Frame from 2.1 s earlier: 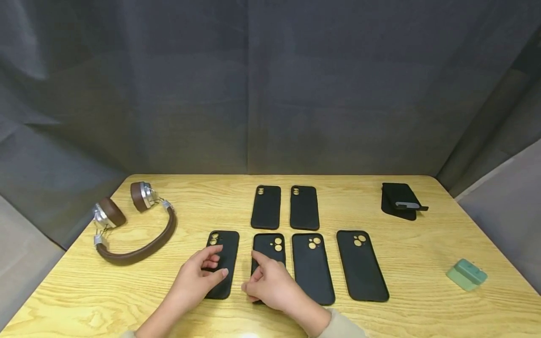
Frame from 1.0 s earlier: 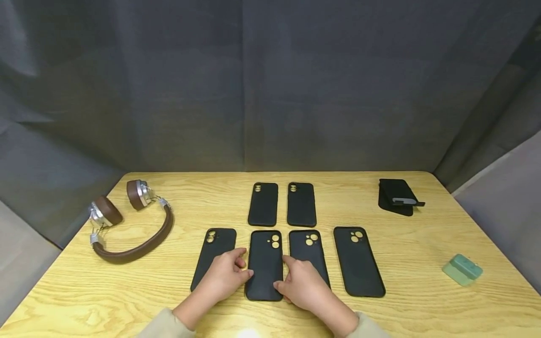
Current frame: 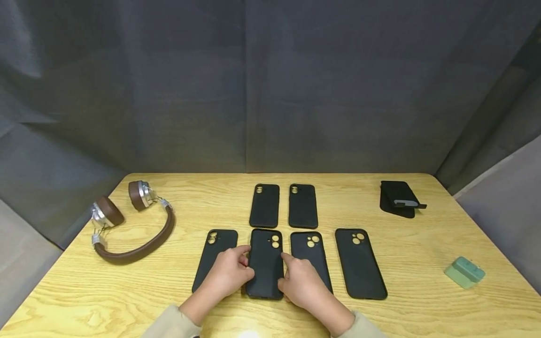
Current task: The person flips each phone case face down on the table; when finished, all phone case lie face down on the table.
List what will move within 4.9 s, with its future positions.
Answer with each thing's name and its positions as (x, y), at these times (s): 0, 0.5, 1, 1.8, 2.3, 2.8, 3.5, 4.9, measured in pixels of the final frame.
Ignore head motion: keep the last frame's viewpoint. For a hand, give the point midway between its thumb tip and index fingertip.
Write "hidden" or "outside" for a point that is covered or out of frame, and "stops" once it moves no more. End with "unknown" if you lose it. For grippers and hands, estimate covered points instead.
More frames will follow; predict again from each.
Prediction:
black phone case with vertical camera holes: (265, 263) (258, 258) (251, 258) (252, 259) (255, 260) (257, 261) (258, 259) (261, 252)
left hand: (258, 256) (253, 249) (251, 247) (255, 249) (265, 248) (267, 248) (269, 249) (263, 250)
right hand: (290, 265) (281, 260) (269, 264) (266, 268) (267, 269) (269, 266) (264, 266) (271, 261)

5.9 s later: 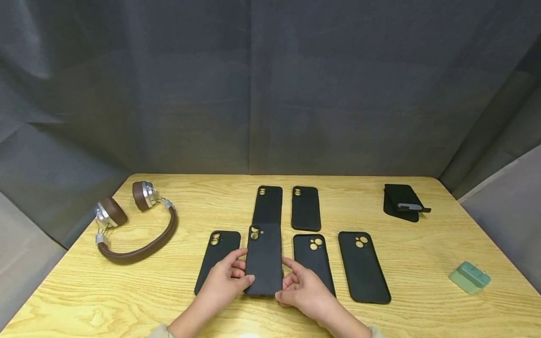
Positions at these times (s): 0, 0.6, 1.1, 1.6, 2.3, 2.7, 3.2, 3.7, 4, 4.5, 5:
left hand: (260, 261) (261, 268) (262, 274) unknown
right hand: (286, 273) (285, 276) (282, 279) (282, 280) (298, 268) (327, 268) (342, 277) (336, 277) (337, 278) (336, 278) (330, 278)

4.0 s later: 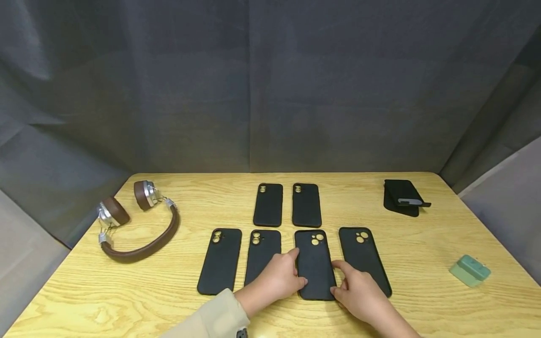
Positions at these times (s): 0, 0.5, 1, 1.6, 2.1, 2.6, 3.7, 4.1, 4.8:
black phone case with diagonal camera holes: (315, 264) (314, 264) (311, 261) (307, 259) (307, 259) (311, 261) (316, 259) (317, 258) (319, 253)
left hand: (308, 260) (306, 259) (307, 254) (311, 252) (314, 251) (323, 252) (328, 254) (328, 254) (322, 250)
right hand: (338, 274) (337, 274) (331, 274) (321, 275) (319, 273) (321, 273) (324, 267) (323, 266) (327, 262)

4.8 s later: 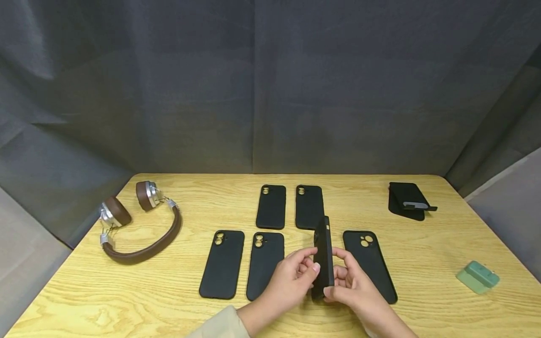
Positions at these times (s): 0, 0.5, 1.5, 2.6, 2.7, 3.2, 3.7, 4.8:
black phone case with diagonal camera holes: (323, 257) (324, 253) (322, 252) (319, 266) stops
left hand: (327, 254) (321, 255) (312, 253) (314, 273) (314, 273) (313, 278) (314, 276) (358, 262)
right hand: (331, 266) (337, 262) (344, 270) (342, 286) (343, 287) (342, 288) (346, 281) (390, 267)

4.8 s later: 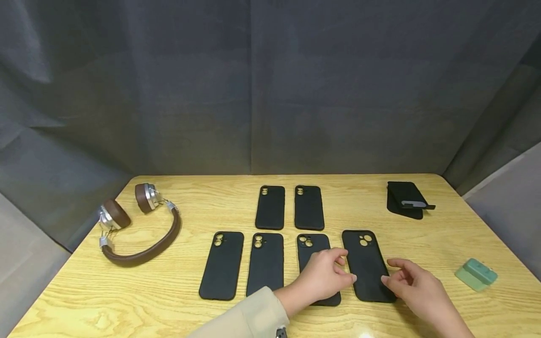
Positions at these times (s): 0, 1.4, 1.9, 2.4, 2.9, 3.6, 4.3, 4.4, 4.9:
large black phone case: (369, 265) (367, 263) (362, 260) (357, 260) (360, 260) (364, 260) (363, 260) (364, 260) (367, 253)
left hand: (357, 262) (360, 254) (358, 251) (362, 250) (371, 251) (378, 252) (378, 251) (378, 252) (360, 246)
right hand: (389, 265) (391, 272) (383, 272) (373, 276) (374, 274) (385, 268) (374, 266) (374, 265) (380, 257)

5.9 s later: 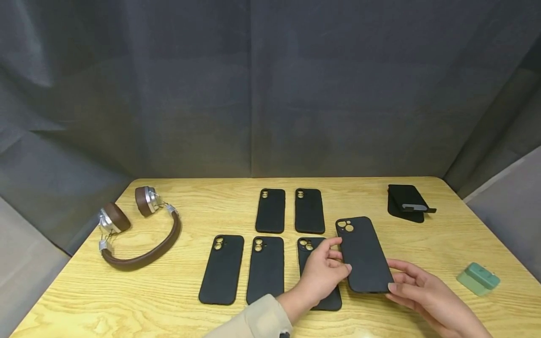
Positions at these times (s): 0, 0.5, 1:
large black phone case: (364, 254) (366, 260) (370, 266)
left hand: (353, 250) (358, 256) (363, 261)
right hand: (389, 270) (394, 275) (398, 279)

